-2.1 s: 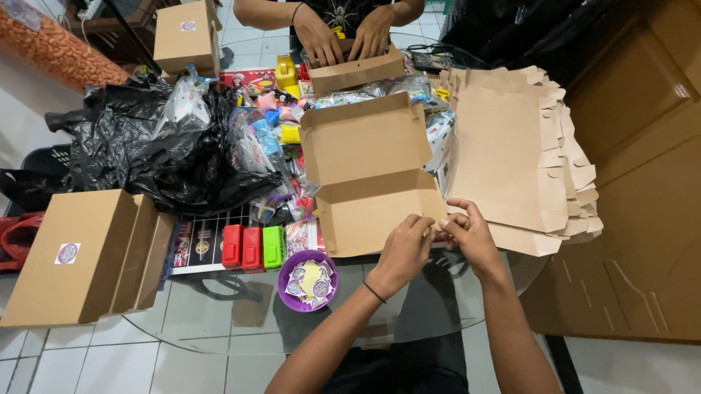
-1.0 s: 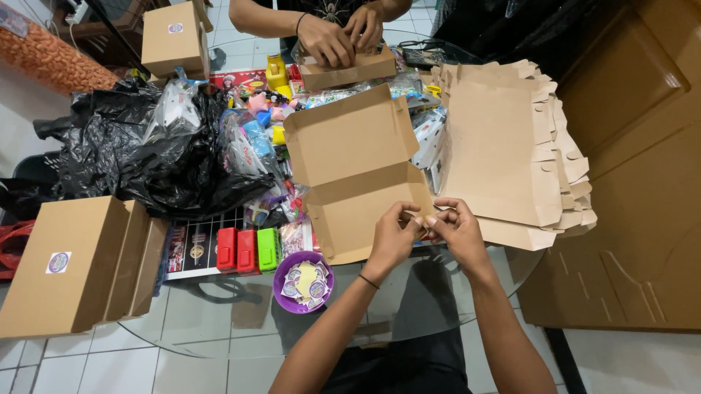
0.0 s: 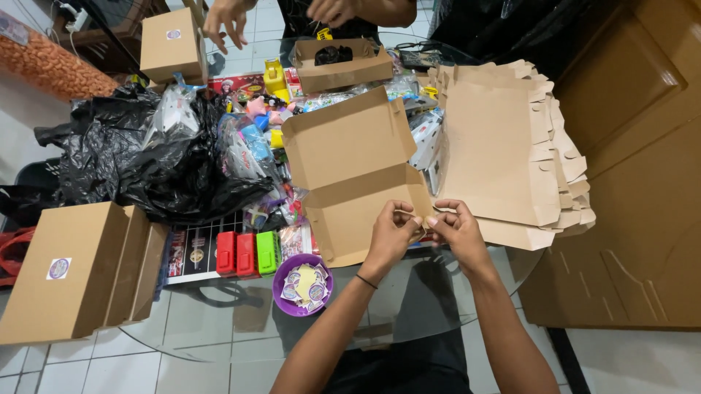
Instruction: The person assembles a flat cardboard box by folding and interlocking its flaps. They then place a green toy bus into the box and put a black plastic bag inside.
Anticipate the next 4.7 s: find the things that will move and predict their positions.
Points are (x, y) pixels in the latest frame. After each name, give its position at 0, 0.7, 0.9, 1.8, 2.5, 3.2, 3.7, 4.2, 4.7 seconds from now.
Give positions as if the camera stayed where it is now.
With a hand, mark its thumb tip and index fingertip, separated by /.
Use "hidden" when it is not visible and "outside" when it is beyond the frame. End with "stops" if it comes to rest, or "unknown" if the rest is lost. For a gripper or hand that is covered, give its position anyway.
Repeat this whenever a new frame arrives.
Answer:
brown cardboard box with hinged lid: (357, 181) (356, 181) (356, 181) (353, 181) (353, 182) (350, 183) (355, 191) (375, 188) (379, 172)
left hand: (418, 219)/(411, 211) (419, 224)/(412, 209) (419, 224)/(413, 208) (420, 223)/(416, 207) (423, 222)/(417, 206) (424, 224)/(419, 214) (434, 234)/(435, 214) (396, 224)/(397, 211) (344, 237)/(318, 204)
right hand: (430, 220)/(437, 205) (428, 218)/(434, 208) (430, 218)/(436, 206) (431, 220)/(438, 208) (430, 220)/(430, 213) (435, 217)/(436, 211) (434, 223)/(439, 223) (459, 215)/(462, 220) (455, 214)/(457, 223)

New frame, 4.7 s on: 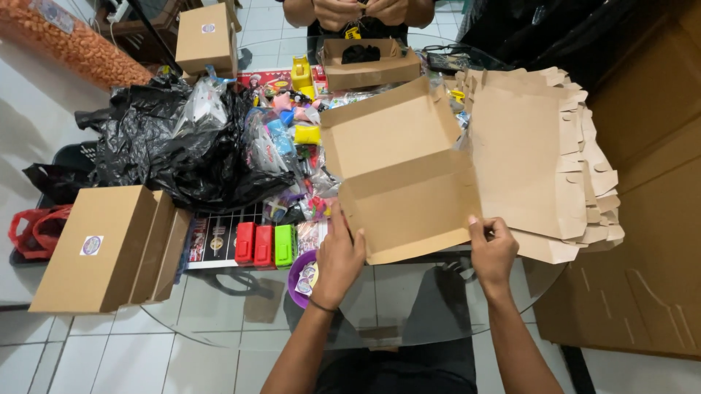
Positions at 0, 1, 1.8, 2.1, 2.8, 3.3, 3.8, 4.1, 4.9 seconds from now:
brown cardboard box with hinged lid: (401, 172) (393, 180) (403, 184) (405, 185) (407, 192) stops
left hand: (362, 234)/(338, 199) (363, 217)/(346, 197) (352, 216)/(351, 188) (355, 214)/(350, 192) (352, 209)/(357, 208) stops
right hand: (475, 219)/(476, 229) (458, 231)/(460, 222) (363, 203)/(364, 191) (353, 184)/(348, 180) (364, 206)/(364, 205) stops

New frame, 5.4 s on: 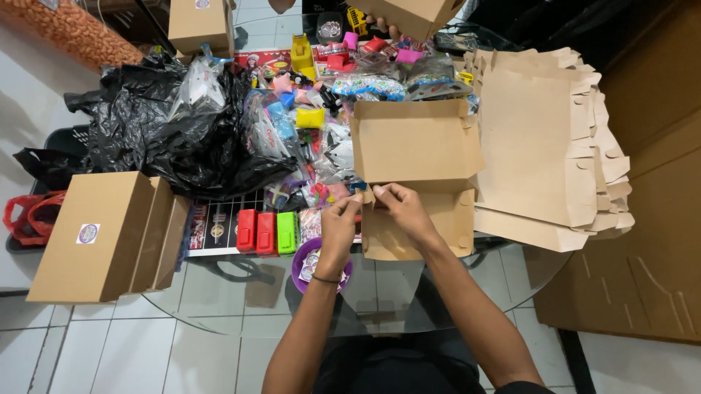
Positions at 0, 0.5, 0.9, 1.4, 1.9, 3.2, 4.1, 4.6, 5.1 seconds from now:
brown cardboard box with hinged lid: (417, 182) (417, 182) (417, 182) (416, 182) (415, 182) (412, 183) (408, 181) (393, 178) (392, 176)
left hand: (359, 195)/(364, 195) (361, 196)/(363, 189) (359, 197)/(361, 193) (359, 195)/(363, 195) (359, 192)/(363, 195) (371, 201)/(364, 187) (355, 205)/(358, 187) (340, 204)/(344, 189) (343, 198)/(341, 187)
right hand: (373, 191)/(369, 195) (370, 194)/(367, 197) (371, 195)/(368, 197) (370, 194)/(365, 196) (368, 193)/(365, 195) (366, 193)/(362, 193) (360, 200)/(360, 190) (449, 186)/(465, 169) (448, 191)/(449, 180)

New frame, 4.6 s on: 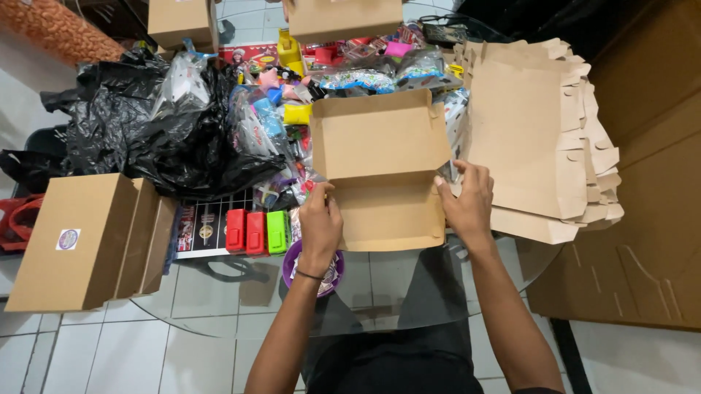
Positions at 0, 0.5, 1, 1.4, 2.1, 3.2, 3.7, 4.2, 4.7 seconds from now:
left hand: (329, 202)/(333, 188) (332, 197)/(330, 185) (334, 200)/(339, 185) (346, 194)/(343, 188) (440, 188)/(441, 167) (425, 164)/(428, 155) (431, 183)/(429, 176) stops
right hand: (439, 182)/(455, 164) (438, 186)/(440, 175) (442, 187)/(442, 170) (446, 189)/(448, 165) (449, 186)/(456, 165) (445, 186)/(450, 178) (448, 183)/(453, 175) stops

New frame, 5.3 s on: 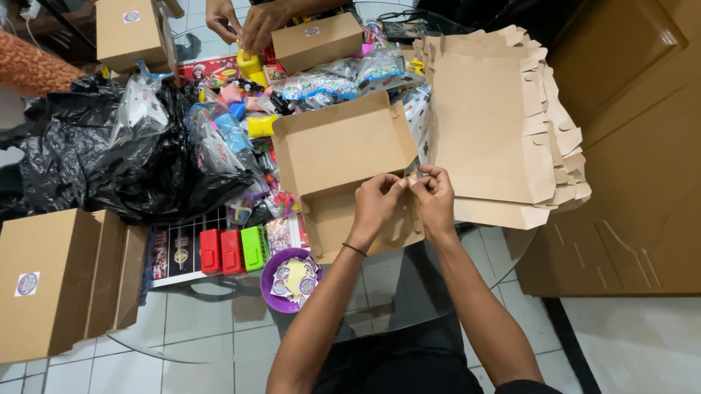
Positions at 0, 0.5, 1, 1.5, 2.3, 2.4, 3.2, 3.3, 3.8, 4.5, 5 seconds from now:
left hand: (406, 181)/(404, 182) (396, 179)/(398, 181) (400, 179)/(402, 182) (398, 179)/(400, 184) (401, 180)/(403, 184) (401, 180)/(404, 184) (401, 180)/(405, 184) (400, 180)/(405, 183) (399, 180)/(405, 182) (400, 180)/(404, 182) (394, 189)/(393, 181)
right hand: (410, 181)/(419, 169) (413, 178)/(418, 169) (411, 182)/(418, 171) (412, 180)/(420, 168) (412, 180)/(419, 170) (412, 180)/(418, 169) (411, 179)/(418, 168) (412, 176)/(416, 170) (410, 174)/(407, 178) (409, 176)/(410, 181) (409, 182)/(415, 187)

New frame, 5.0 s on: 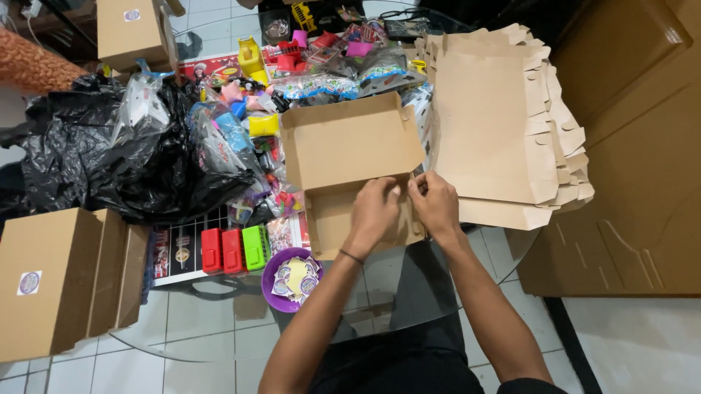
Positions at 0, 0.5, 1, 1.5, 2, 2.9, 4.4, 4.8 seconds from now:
brown cardboard box with hinged lid: (357, 180) (359, 177) (358, 174) (361, 176) (362, 181) (365, 190) (365, 192) (367, 196)
left hand: (396, 189)/(394, 181) (325, 203)/(308, 210) (307, 198)/(307, 195) (304, 192)/(313, 187) (295, 193)/(306, 191) (311, 195)/(306, 184) (311, 181)/(298, 156) (314, 186)/(303, 162)
right hand: (411, 182)/(416, 187) (406, 183)/(416, 187) (408, 179)/(415, 182) (413, 171)/(408, 170) (404, 183)/(401, 171) (416, 174)/(407, 169) (371, 132)/(374, 122) (303, 130)/(307, 135)

